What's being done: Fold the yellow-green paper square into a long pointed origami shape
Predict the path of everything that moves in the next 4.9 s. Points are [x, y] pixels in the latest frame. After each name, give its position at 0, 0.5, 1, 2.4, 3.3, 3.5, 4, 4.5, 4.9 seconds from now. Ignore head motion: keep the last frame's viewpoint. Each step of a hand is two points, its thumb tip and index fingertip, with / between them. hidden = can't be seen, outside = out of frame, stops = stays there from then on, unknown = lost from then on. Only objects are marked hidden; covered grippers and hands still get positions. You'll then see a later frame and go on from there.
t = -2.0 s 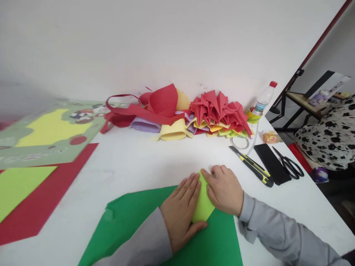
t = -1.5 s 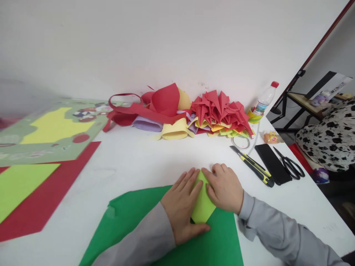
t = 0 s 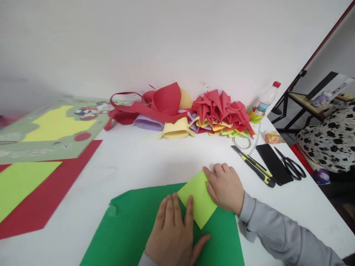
yellow-green folded paper square: [199, 199] [200, 199] [202, 198] [203, 181] [199, 167] [197, 173] stops
left hand: [204, 232]/[189, 198] [206, 233]/[188, 200] [197, 198]/[189, 180] [185, 189]/[192, 188] [187, 187]/[193, 194] [188, 194]/[191, 199] [184, 192]/[188, 199] [173, 198]/[187, 205] [192, 193]/[196, 188]
right hand: [207, 183]/[203, 167] [207, 184]/[203, 167] [206, 185]/[206, 169] [220, 180]/[213, 181] [211, 184]/[209, 182] [205, 188]/[207, 186] stops

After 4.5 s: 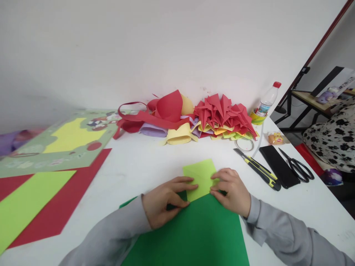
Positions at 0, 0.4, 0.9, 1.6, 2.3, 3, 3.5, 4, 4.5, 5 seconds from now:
left hand: [178, 203]/[192, 210] [197, 198]/[200, 193] [199, 195]/[204, 189] [207, 204]/[203, 179] [202, 196]/[202, 178] [203, 195]/[204, 179] stops
right hand: [212, 190]/[210, 193] [211, 191]/[210, 192] [211, 190]/[208, 189] [207, 196]/[205, 184] [207, 196]/[205, 184] [201, 183]/[207, 164] [193, 191]/[201, 163] [199, 183]/[205, 159] [205, 173]/[206, 158] [213, 182]/[211, 168]

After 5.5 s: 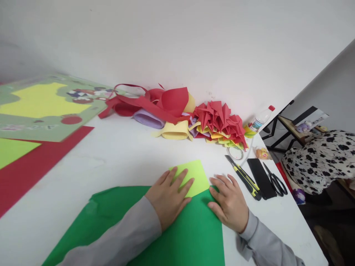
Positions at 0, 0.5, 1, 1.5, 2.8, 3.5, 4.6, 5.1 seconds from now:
yellow-green folded paper square: [190, 180] [190, 181] [189, 182] [190, 182] [188, 200] [187, 200] [187, 203] [189, 212]
left hand: [190, 196]/[193, 180] [191, 207]/[194, 183] [184, 228]/[193, 188] [186, 225]/[194, 190] [193, 201]/[192, 181] [193, 203]/[186, 178] [189, 195]/[184, 180] [184, 189]/[181, 193]
right hand: [207, 203]/[207, 190] [208, 197]/[204, 188] [204, 200]/[200, 191] [205, 197]/[201, 190] [201, 201]/[199, 188] [201, 201]/[199, 188] [202, 201]/[201, 185] [207, 195]/[205, 180]

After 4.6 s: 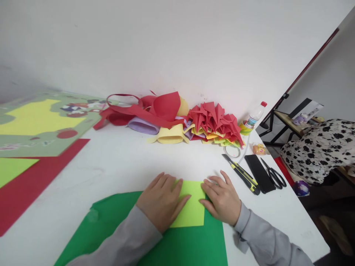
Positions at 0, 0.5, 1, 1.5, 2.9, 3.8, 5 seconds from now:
yellow-green folded paper square: [187, 203] [189, 211] [191, 220] [189, 250] [203, 225] [193, 242] [187, 200]
left hand: [188, 196]/[183, 182] [182, 190]/[180, 195] [189, 199]/[180, 202] [199, 218]/[189, 226] [193, 202]/[168, 213] [201, 211]/[185, 223] unknown
right hand: [201, 200]/[199, 185] [205, 194]/[202, 180] [206, 188]/[208, 196] [195, 212]/[203, 223] [212, 182]/[212, 192] [197, 204]/[202, 210] [211, 185]/[214, 195]

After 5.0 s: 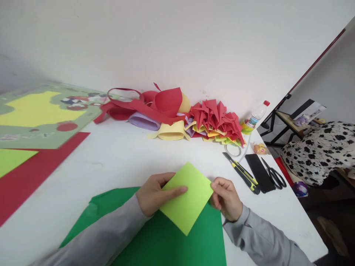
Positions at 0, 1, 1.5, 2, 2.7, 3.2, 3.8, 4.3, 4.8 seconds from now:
yellow-green folded paper square: [186, 197] [196, 185] [190, 191] [187, 202] [188, 196] [189, 196] stops
right hand: [211, 183]/[214, 193] [217, 178]/[218, 178] [189, 240]/[186, 205] [207, 211]/[201, 189] [200, 226]/[199, 200] [211, 212]/[201, 202] [208, 196]/[204, 199] [210, 210]/[202, 205] [213, 209]/[206, 205]

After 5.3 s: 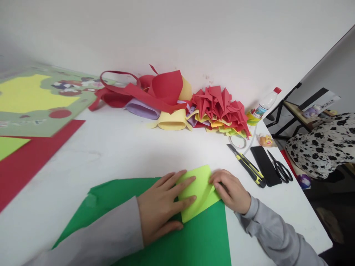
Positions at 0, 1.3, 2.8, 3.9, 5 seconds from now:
yellow-green folded paper square: [197, 193] [199, 195] [204, 199] stops
left hand: [177, 222]/[197, 200] [191, 239]/[202, 232] [184, 220]/[204, 216] [199, 220]/[206, 217] [199, 236]/[207, 231]
right hand: [216, 185]/[212, 188] [210, 181]/[208, 187] [221, 191]/[209, 185] [220, 192]/[217, 190] [215, 187]/[208, 182]

